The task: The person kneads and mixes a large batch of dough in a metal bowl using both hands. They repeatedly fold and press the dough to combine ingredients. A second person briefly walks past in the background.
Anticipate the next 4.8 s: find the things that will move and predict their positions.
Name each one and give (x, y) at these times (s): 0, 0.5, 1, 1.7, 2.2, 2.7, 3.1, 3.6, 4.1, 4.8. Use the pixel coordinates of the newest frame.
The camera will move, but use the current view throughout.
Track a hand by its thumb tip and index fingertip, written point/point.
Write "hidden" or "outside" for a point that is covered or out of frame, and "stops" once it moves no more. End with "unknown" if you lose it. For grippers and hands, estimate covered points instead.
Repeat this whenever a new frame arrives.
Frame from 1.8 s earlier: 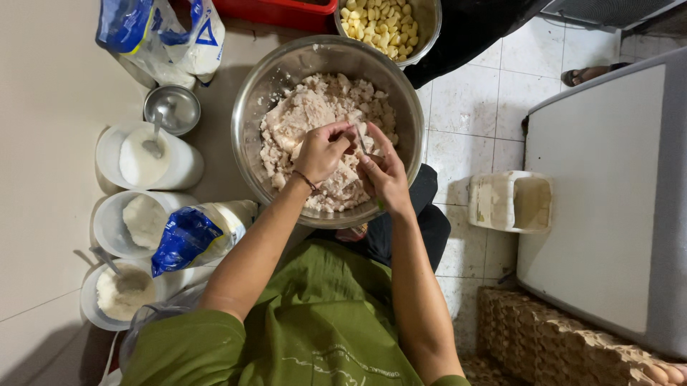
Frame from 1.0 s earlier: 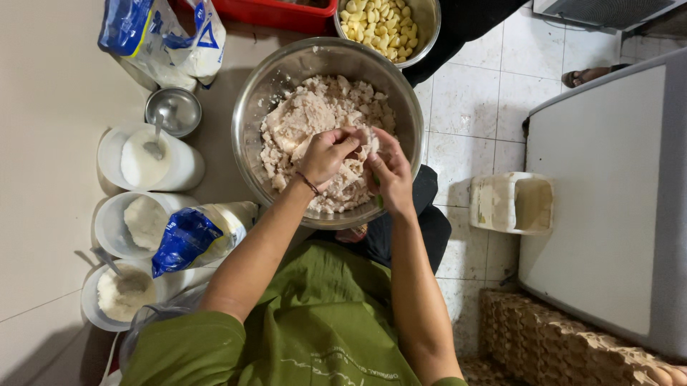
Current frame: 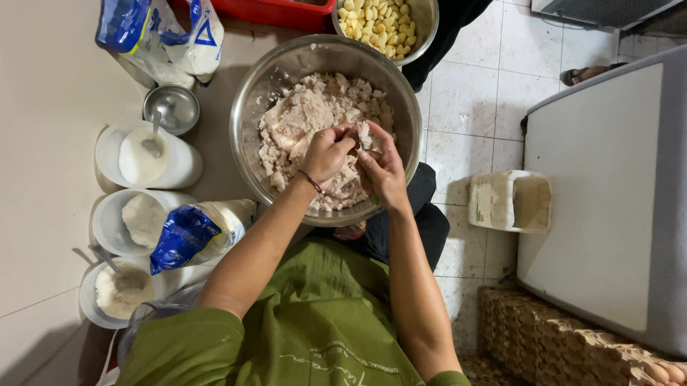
small knife with green handle: (364, 159) (365, 158) (368, 156) (370, 158) (362, 145) (351, 153) (370, 151) (365, 148) (359, 143) (357, 151)
left hand: (358, 128)/(364, 132) (358, 125)/(362, 132) (363, 129)/(368, 135) (366, 133)/(370, 135) (340, 112)/(350, 120) (321, 97)/(340, 89) (323, 100)/(348, 87) (370, 158)/(362, 155) (364, 152)/(357, 155) (356, 130)/(350, 140)
right hand: (362, 154)/(370, 124) (367, 151)/(371, 121) (369, 150)/(374, 126) (370, 150)/(372, 127) (361, 155)/(378, 118) (346, 163)/(359, 124) (361, 153)/(384, 116) (358, 163)/(381, 118) (360, 165)/(380, 125) (358, 168)/(376, 127)

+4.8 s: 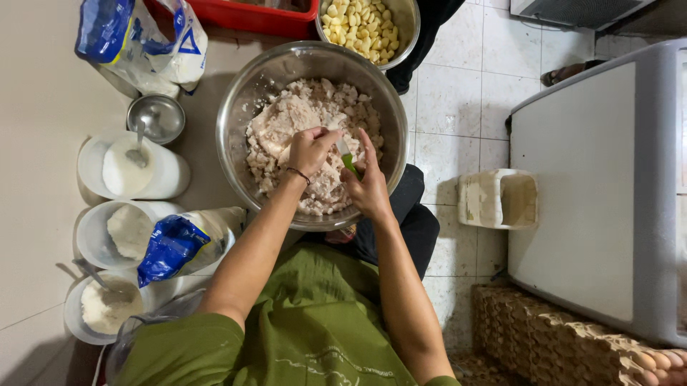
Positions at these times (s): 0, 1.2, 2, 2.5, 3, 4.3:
small knife with green handle: (345, 154) (352, 148) (371, 147) (364, 146) (354, 152) (347, 157)
large pale pink slab of meat: hidden hidden (322, 154) (323, 129) (327, 153) (332, 159)
left hand: (342, 134)/(338, 145) (344, 143)/(341, 141) (341, 150)/(337, 136) (327, 116)/(325, 105) (333, 130)/(338, 131) (341, 137)/(351, 135)
right hand: (346, 171)/(363, 131) (348, 169)/(358, 136) (364, 166)/(377, 140) (363, 162)/(370, 140) (351, 164)/(355, 144) (346, 163)/(354, 130)

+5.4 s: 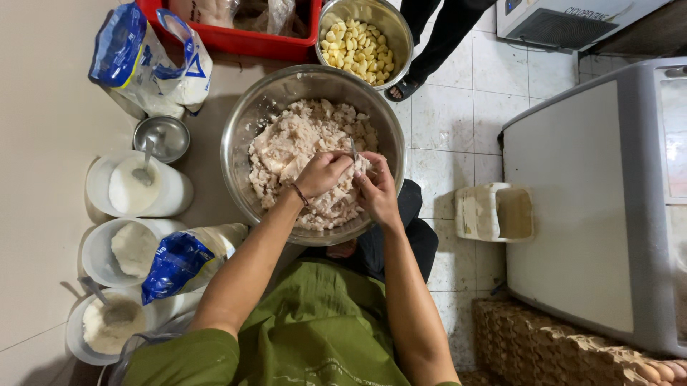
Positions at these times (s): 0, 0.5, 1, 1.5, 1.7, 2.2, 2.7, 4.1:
left hand: (352, 161)/(354, 171) (352, 156)/(351, 153) (344, 155)/(341, 152) (341, 153)/(342, 152) (344, 160)/(346, 155) (340, 158)/(340, 155) (351, 155)/(350, 160) (341, 154)/(344, 163)

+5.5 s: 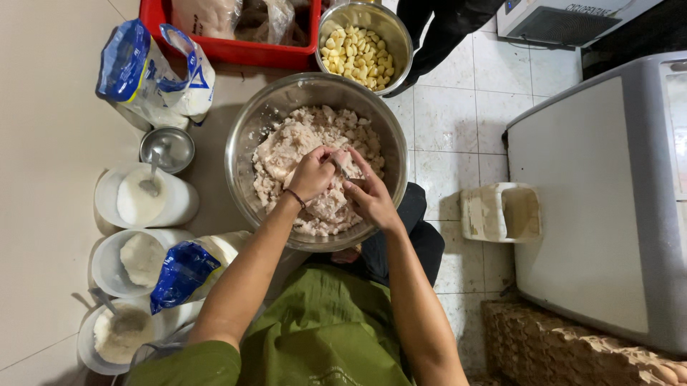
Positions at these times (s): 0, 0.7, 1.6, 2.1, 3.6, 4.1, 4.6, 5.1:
right hand: (345, 183)/(351, 148) (351, 178)/(353, 150) (348, 184)/(351, 154) (350, 178)/(351, 154) (347, 179)/(352, 143) (355, 173)/(356, 154) (354, 171)/(353, 155) (350, 180)/(350, 155)

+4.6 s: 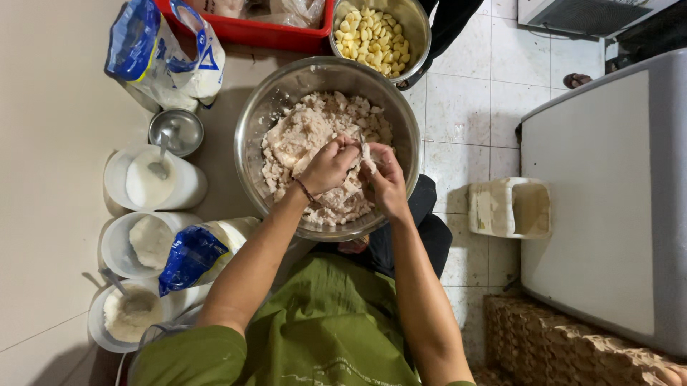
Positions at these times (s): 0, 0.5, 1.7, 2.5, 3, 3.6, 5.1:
small knife with green handle: (364, 162) (360, 168) (364, 169) (367, 163) (367, 158) (357, 163) (356, 174)
left hand: (357, 145)/(356, 149) (353, 149)/(353, 157) (357, 149)/(357, 158) (359, 158)/(353, 165) (346, 142)/(338, 148) (348, 150)/(354, 163) (351, 140)/(355, 160)
right hand: (366, 161)/(365, 144) (362, 170)/(362, 144) (364, 164)/(363, 146) (366, 156)/(373, 149) (364, 167)/(359, 141) (357, 168)/(359, 139) (356, 174)/(360, 142)

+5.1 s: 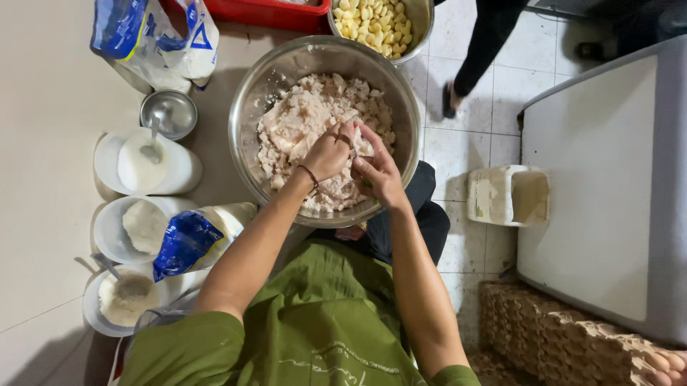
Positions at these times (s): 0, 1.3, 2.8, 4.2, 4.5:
left hand: (350, 124)/(355, 144) (349, 125)/(350, 146) (350, 136)/(351, 150) (352, 145)/(352, 157) (341, 134)/(345, 148)

